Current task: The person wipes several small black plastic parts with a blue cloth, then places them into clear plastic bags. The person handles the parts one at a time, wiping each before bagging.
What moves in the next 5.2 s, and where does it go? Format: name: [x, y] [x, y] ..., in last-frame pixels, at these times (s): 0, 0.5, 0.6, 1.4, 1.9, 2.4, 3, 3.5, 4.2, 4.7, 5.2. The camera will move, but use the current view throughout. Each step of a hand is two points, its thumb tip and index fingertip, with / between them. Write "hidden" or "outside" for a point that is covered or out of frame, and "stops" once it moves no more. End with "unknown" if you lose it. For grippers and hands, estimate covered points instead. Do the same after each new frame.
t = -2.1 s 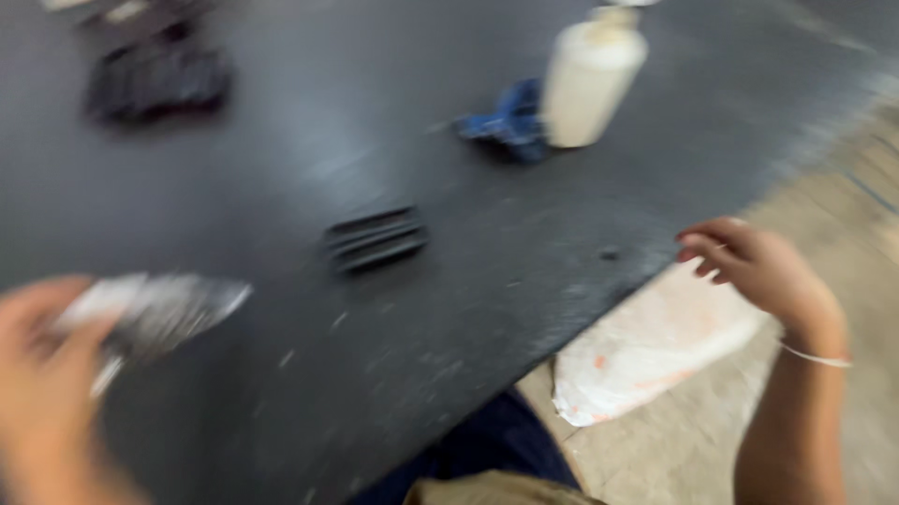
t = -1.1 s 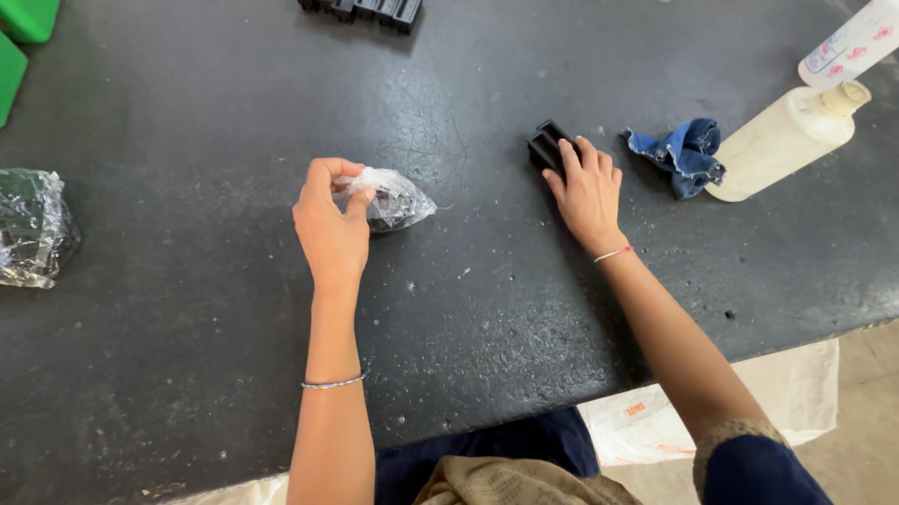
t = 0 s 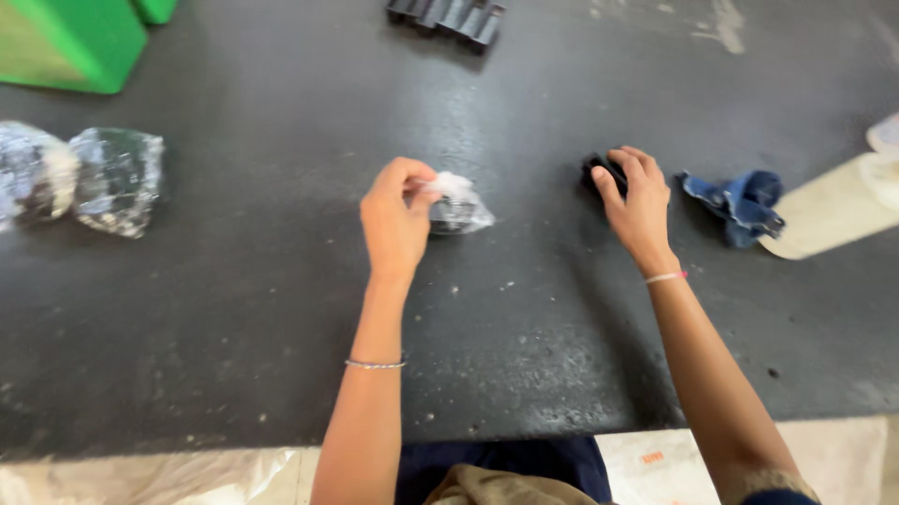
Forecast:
clear plastic bag: [455, 205] [482, 223] [483, 224] [486, 237] [489, 246] [488, 243] [488, 247] [490, 231] [452, 225] [444, 219] [448, 217]
pair of black plastic parts: [604, 175] [623, 184] stops
left hand: [433, 192]/[425, 177] [451, 196]/[450, 190] [451, 196]/[449, 189] [477, 197]/[472, 193] [470, 196]/[460, 203] [476, 197]/[464, 201] [470, 196]/[461, 207] [465, 191]/[460, 194] [411, 170]/[408, 169] [390, 168]/[388, 164] [397, 164]/[396, 156]
right hand: [591, 172]/[609, 151] [487, 196]/[482, 178] [489, 200]/[482, 180] [489, 200]/[487, 196] [483, 210]/[479, 199] [485, 205]/[490, 195] [482, 213]/[479, 201] [515, 181]/[505, 183] [496, 194]/[494, 198] [505, 211]/[501, 214] [475, 185]/[474, 179]

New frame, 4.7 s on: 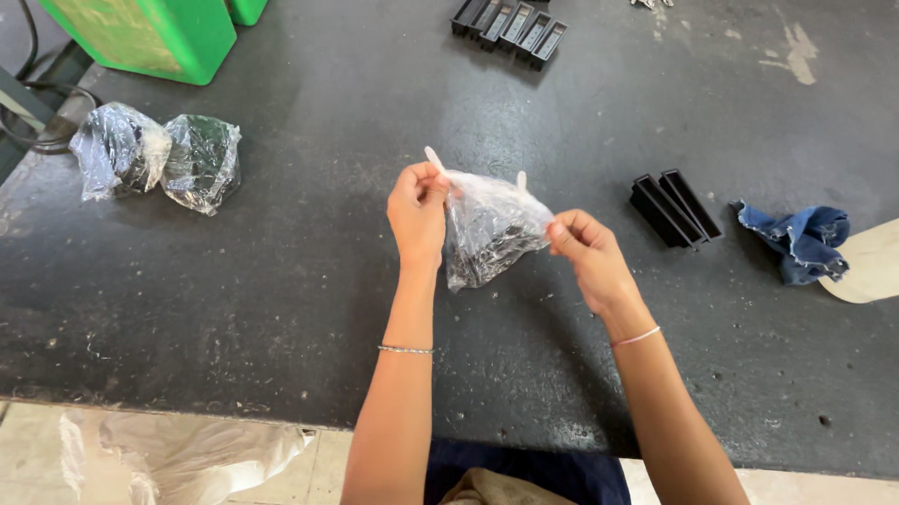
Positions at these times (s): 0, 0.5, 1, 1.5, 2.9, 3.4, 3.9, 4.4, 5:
clear plastic bag: [490, 227] [496, 226] [505, 239] [511, 210] [496, 250] [569, 222] [539, 223] [483, 230] [485, 232]
pair of black plastic parts: hidden hidden hidden hidden hidden hidden [555, 243] [598, 279] [616, 243]
left hand: [444, 174]/[442, 169] [452, 170]/[452, 163] [494, 182]/[497, 179] [476, 180]/[469, 176] [450, 190]/[445, 192] [533, 213]/[524, 191] [466, 175]/[468, 179] [403, 172]/[402, 176] [413, 166]/[404, 172]
right hand: [551, 225]/[547, 228] [527, 197]/[526, 191] [525, 208]/[512, 201] [572, 161]/[577, 161] [491, 291]/[465, 241] [526, 244]/[535, 188] [546, 263]/[556, 223] [619, 302]/[639, 272] [610, 275]/[635, 246]

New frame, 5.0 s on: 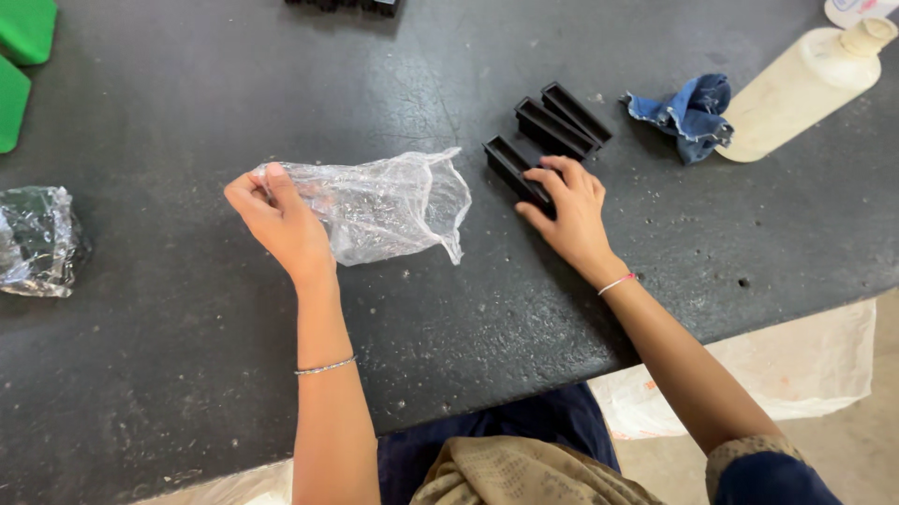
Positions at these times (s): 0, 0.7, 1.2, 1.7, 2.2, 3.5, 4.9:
clear plastic bag: [379, 208] [530, 229] [754, 304] hidden hidden hidden hidden
clear plastic bag: [36, 241] [36, 241] [36, 241] [36, 241] [36, 241] [36, 241] [419, 191]
pair of black plastic parts: [520, 174] [501, 169] [501, 169] [501, 169] [522, 175] [536, 145] [525, 147]
left hand: [271, 166]/[267, 175] [482, 234]/[487, 230] [599, 338]/[622, 292] [536, 253]/[547, 228] [551, 221]/[544, 194] [534, 178]/[522, 138] [367, 185]/[356, 167]
right hand: [520, 208]/[532, 172] [527, 247]/[533, 192] [769, 330]/[796, 302] [667, 343]/[676, 339] [769, 339]/[760, 338] [612, 145]/[614, 145] [427, 203]/[423, 178]

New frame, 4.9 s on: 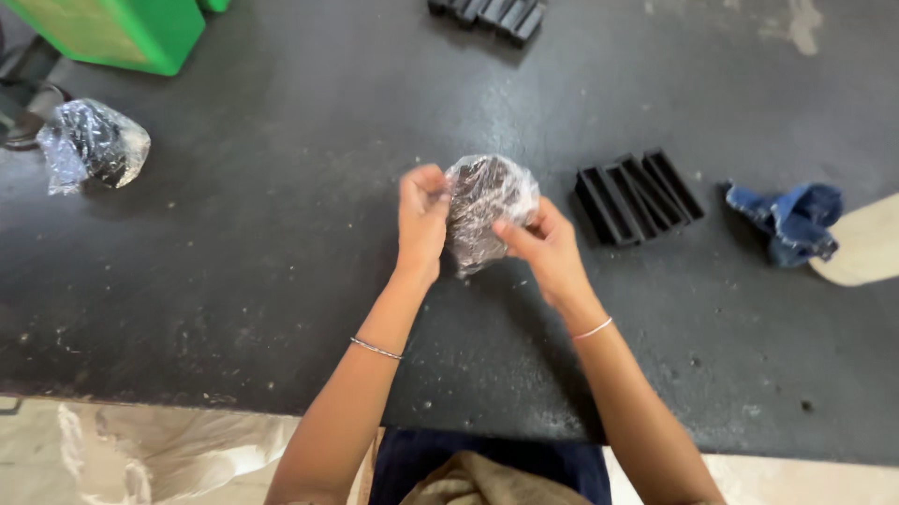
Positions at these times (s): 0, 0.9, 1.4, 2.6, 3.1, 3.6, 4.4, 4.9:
clear plastic bag: [487, 210] [520, 224] [517, 211] [495, 210] [505, 206] [469, 222] [472, 223] [475, 231]
left hand: [444, 190]/[440, 171] [504, 222]/[497, 201] [501, 226]/[495, 214] [489, 211]/[479, 204] [476, 193]/[472, 186] [422, 177]/[422, 178] [432, 165]/[437, 168] [474, 197]/[472, 190]
right hand: [499, 224]/[502, 200] [534, 208]/[540, 196] [515, 220]/[518, 200] [514, 194]/[518, 187] [536, 190]/[527, 179] [498, 226]/[503, 226] [497, 198]/[500, 201] [502, 202]/[485, 187]

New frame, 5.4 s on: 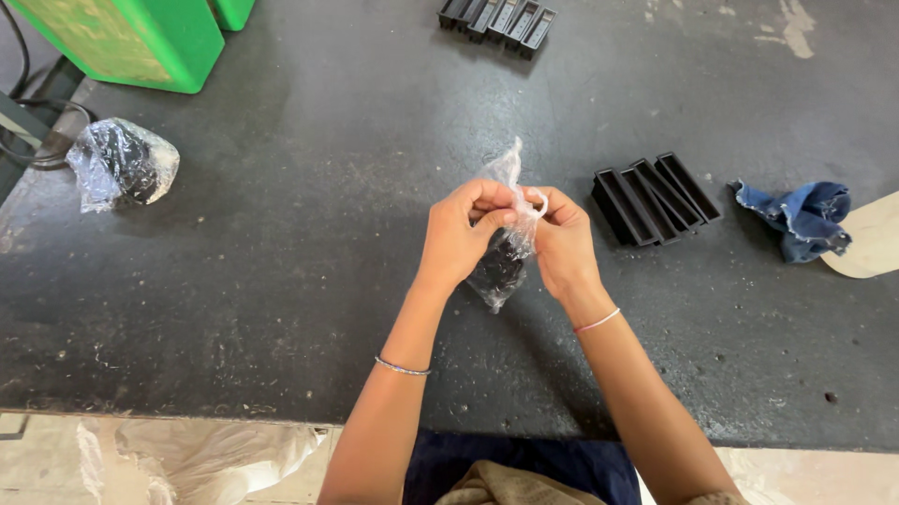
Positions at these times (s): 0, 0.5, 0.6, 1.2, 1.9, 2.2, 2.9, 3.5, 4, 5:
clear plastic bag: [503, 238] [489, 225] [487, 224] [484, 237] [488, 235] [492, 237] [480, 249] [482, 254] [467, 229] [487, 258]
black plastic part: hidden hidden hidden hidden hidden hidden [471, 254] [485, 255] [596, 241] [601, 218]
left hand: [510, 211]/[507, 199] [461, 185]/[466, 178] [467, 188]/[472, 177] [439, 182]/[440, 183] [458, 173]/[454, 178] [478, 183]/[476, 185] [434, 188]/[432, 197] [461, 203]/[447, 197] [451, 193]/[442, 191] [483, 229]/[472, 216]
right hand: [517, 210]/[515, 194] [535, 205]/[537, 205] [529, 203]/[533, 202] [538, 238]/[546, 236] [513, 211]/[509, 204] [494, 257]/[497, 205] [472, 252]/[478, 205] [493, 266]/[502, 234] [593, 272]/[615, 274] [521, 276]/[519, 251]

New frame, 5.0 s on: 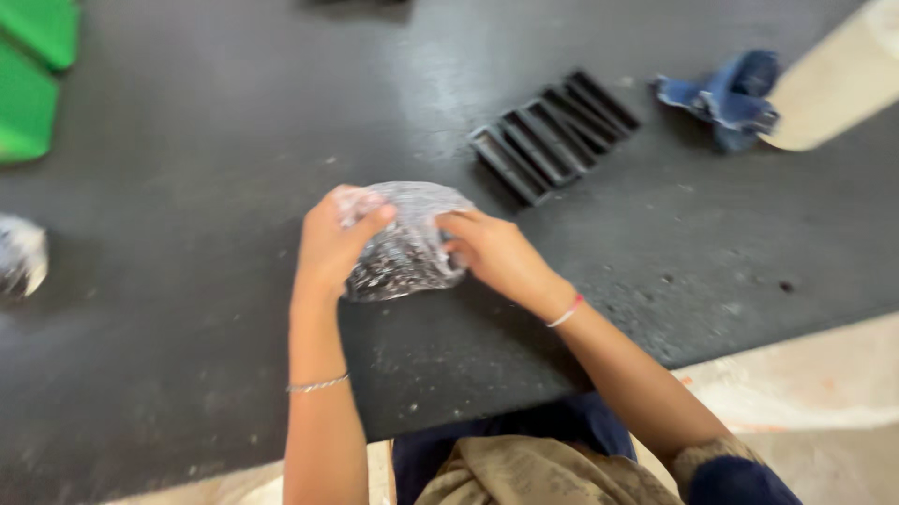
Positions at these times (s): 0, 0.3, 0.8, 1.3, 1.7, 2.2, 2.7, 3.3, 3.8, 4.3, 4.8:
clear plastic bag: [405, 241] [406, 250] [333, 241] [334, 233] [339, 229] [354, 237] [406, 176] [393, 188] [429, 289] outside hidden
clear plastic bag of parts: [20, 255] [20, 255] [20, 255] [20, 255] [20, 255] [20, 255] [20, 255] outside [115, 251] [356, 264] [413, 277]
black plastic part: hidden [397, 279] [442, 227] [464, 200] [472, 174] [481, 183] stops
left hand: [391, 213]/[378, 201] [391, 207]/[375, 201] [274, 203]/[260, 209] [263, 197]/[249, 201] [268, 193]/[257, 198] [314, 187]/[310, 184] [400, 180]/[410, 194] [44, 228]/outside [150, 267]/[138, 263] [411, 255]/[400, 235] [466, 281]/[458, 264]
right hand: [445, 250]/[435, 225] [434, 299]/[416, 248] [467, 240]/[477, 214] [488, 259]/[462, 249] [495, 245]/[459, 223] [396, 240]/[381, 197] [399, 217]/[391, 177] [382, 220]/[377, 183] [451, 303]/[421, 290] outside [743, 333]/[773, 349]

